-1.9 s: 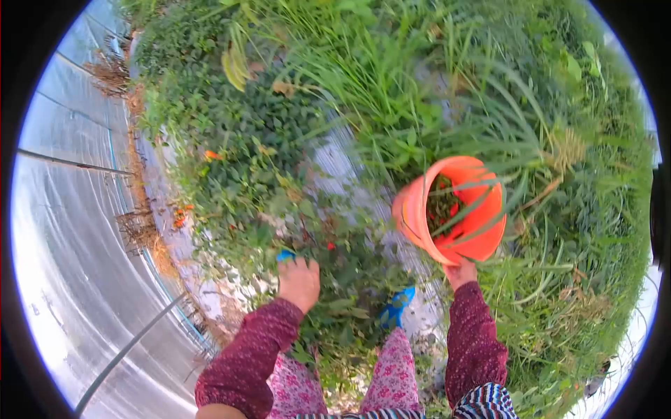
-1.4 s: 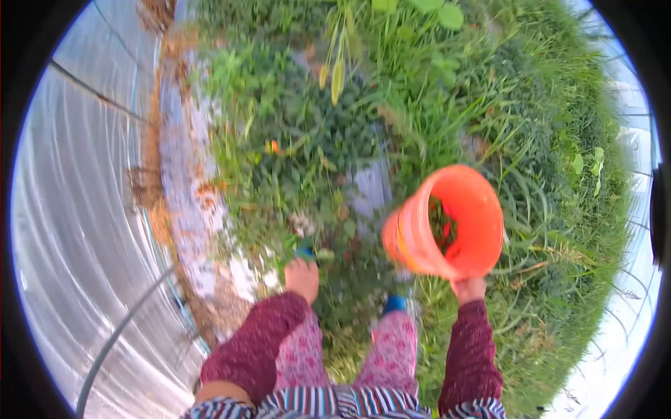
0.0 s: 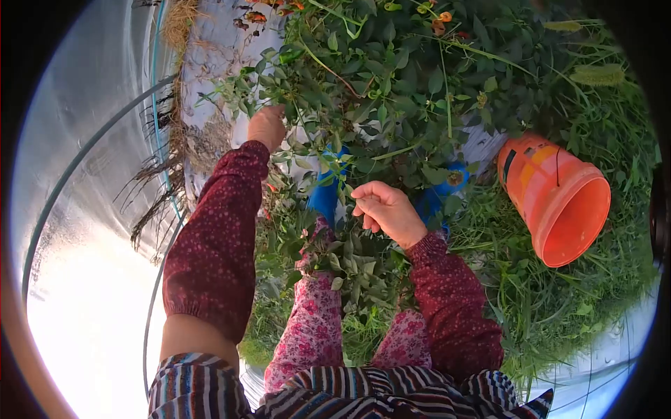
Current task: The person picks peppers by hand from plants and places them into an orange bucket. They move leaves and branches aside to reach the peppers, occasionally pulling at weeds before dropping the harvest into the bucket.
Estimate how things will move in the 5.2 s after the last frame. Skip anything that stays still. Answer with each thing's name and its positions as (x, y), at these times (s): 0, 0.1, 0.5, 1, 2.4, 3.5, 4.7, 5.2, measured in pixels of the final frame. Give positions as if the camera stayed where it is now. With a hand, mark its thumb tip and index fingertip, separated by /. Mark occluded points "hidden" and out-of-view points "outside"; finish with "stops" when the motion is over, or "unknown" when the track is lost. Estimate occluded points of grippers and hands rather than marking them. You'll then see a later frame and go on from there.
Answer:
left hand: (279, 121)/(283, 107) (284, 120)/(288, 104) (296, 133)/(295, 123) (298, 146)/(291, 142) (312, 183)/(312, 180) (295, 188)/(299, 179) (315, 181)/(313, 182) (393, 179)/(380, 151)
right hand: (361, 200)/(354, 198) (356, 198)/(350, 196) (356, 180)/(349, 175) (349, 172)/(342, 167) (341, 169)/(333, 167) (349, 166)/(340, 163) (358, 165)/(349, 160) (394, 155)/(365, 143)

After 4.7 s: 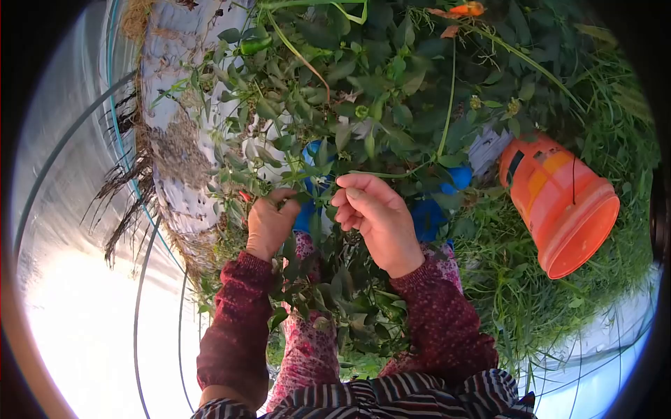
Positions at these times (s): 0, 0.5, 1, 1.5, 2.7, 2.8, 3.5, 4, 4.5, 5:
handful of green peppers: hidden (392, 212) (385, 214) (384, 212) (354, 205) (345, 208) (329, 216) (326, 213) (324, 195) (320, 202)
green pepper: (254, 46) (254, 46) (254, 46) (254, 46) (254, 46) (254, 46) (208, 51) (168, 60) (248, 182) (175, 70)
left hand: (296, 199)/(294, 198) (411, 225)/(392, 181) (301, 133)/(310, 120) (292, 109)/(285, 109) (308, 156)/(293, 152) (313, 173)/(297, 165) (257, 52)/(263, 37) (175, 47)/(182, 49) (275, 188)/(274, 166) (190, 67)/(198, 53)
right hand: (356, 191)/(342, 183) (410, 184)/(368, 164) (394, 186)/(373, 176) (390, 183)/(373, 175) (359, 178)/(344, 171) (348, 179)/(334, 173) (336, 190)/(320, 187) (326, 191)/(318, 185) (308, 191)/(309, 182) (325, 183)/(320, 176)

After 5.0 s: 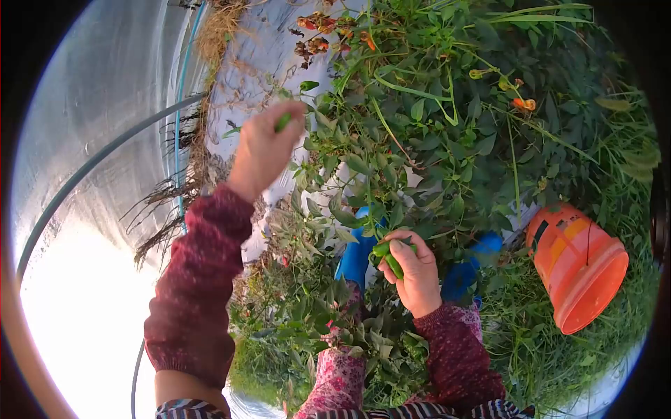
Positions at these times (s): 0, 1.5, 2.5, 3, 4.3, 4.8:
green pepper: (283, 120) hidden (309, 183) hidden hidden hidden
left hand: (297, 123)/(303, 111) (350, 136)/(345, 124) (313, 192)/(318, 191) (331, 162)/(336, 157) (319, 129)/(320, 124) (315, 152)/(316, 150)
right hand: (395, 243)/(391, 237) (395, 244)/(387, 243) (404, 242)/(396, 241) (407, 242)/(398, 241) stops

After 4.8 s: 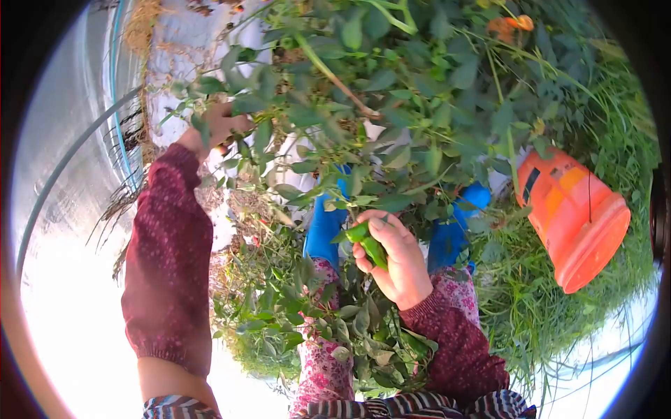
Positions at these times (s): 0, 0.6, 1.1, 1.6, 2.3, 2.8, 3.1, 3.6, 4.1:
handful of green peppers: (367, 242) (397, 251) (571, 291) hidden hidden hidden hidden hidden hidden
green pepper: hidden (374, 191) (576, 263) hidden hidden hidden hidden hidden hidden
handful of green peppers: hidden hidden hidden hidden hidden hidden hidden (382, 113) (461, 99)
left hand: (248, 120)/(251, 118) (382, 202)/(379, 176) (590, 275)/(586, 262) (594, 255)/(592, 246) (319, 142)/(325, 122) (343, 171)/(347, 145) (363, 177)/(356, 162) (340, 163)/(346, 138) (346, 177)/(351, 152)
right hand: (377, 222)/(366, 222) (401, 231)/(387, 231) (588, 285)/(586, 272) (592, 283)/(590, 269) (546, 245)/(535, 225) (344, 117)/(334, 104) (335, 117)/(342, 97) (373, 105)/(369, 105) (450, 97)/(442, 88)

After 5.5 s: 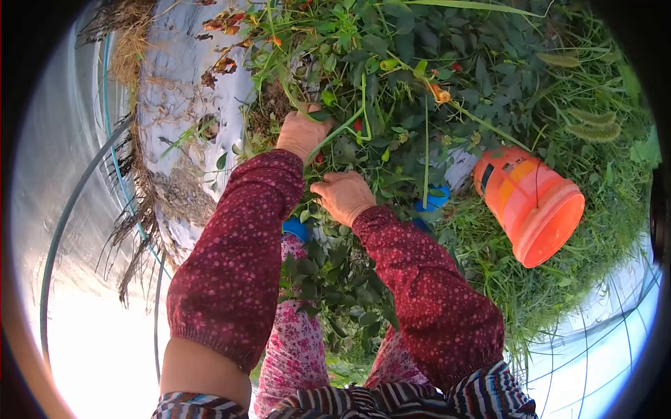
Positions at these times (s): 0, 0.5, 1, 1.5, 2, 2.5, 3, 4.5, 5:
handful of green peppers: hidden hidden hidden hidden hidden hidden (396, 217) hidden (397, 265)
left hand: (319, 133)/(324, 117) (311, 150)/(312, 142) (330, 121)/(345, 106) (298, 168)/(295, 168) (354, 156)/(346, 153) (339, 191)/(348, 170) (278, 205)/(286, 200) (298, 199)/(322, 186) (293, 197)/(310, 182)
right hand: (322, 202)/(319, 194) (317, 202)/(317, 195) (320, 200)/(315, 197) (320, 199)/(316, 196) (312, 202)/(311, 199) (308, 238)/(294, 224) (387, 222)/(381, 215) (358, 253)/(362, 241) (407, 258)/(402, 258)

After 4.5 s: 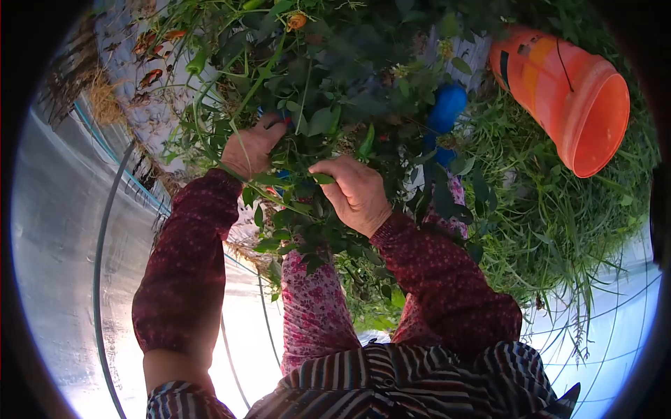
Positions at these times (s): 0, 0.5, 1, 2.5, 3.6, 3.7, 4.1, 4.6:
handful of green peppers: hidden (351, 191) (402, 156) (336, 196) (318, 165) (319, 169) (324, 171) (342, 184)
left hand: (267, 147)/(286, 125) (258, 148)/(268, 127) (236, 162)/(245, 145) (333, 170)/(331, 181) (314, 194)/(317, 201) (314, 194)/(318, 201) (315, 192)/(321, 194) (319, 190)/(321, 189)
right hand: (324, 186)/(317, 171) (363, 179)/(358, 180) (396, 129)/(387, 131) (328, 215)/(330, 188) (318, 183)/(319, 161) (315, 188)/(310, 170) (324, 182)/(318, 163) (332, 202)/(331, 188)

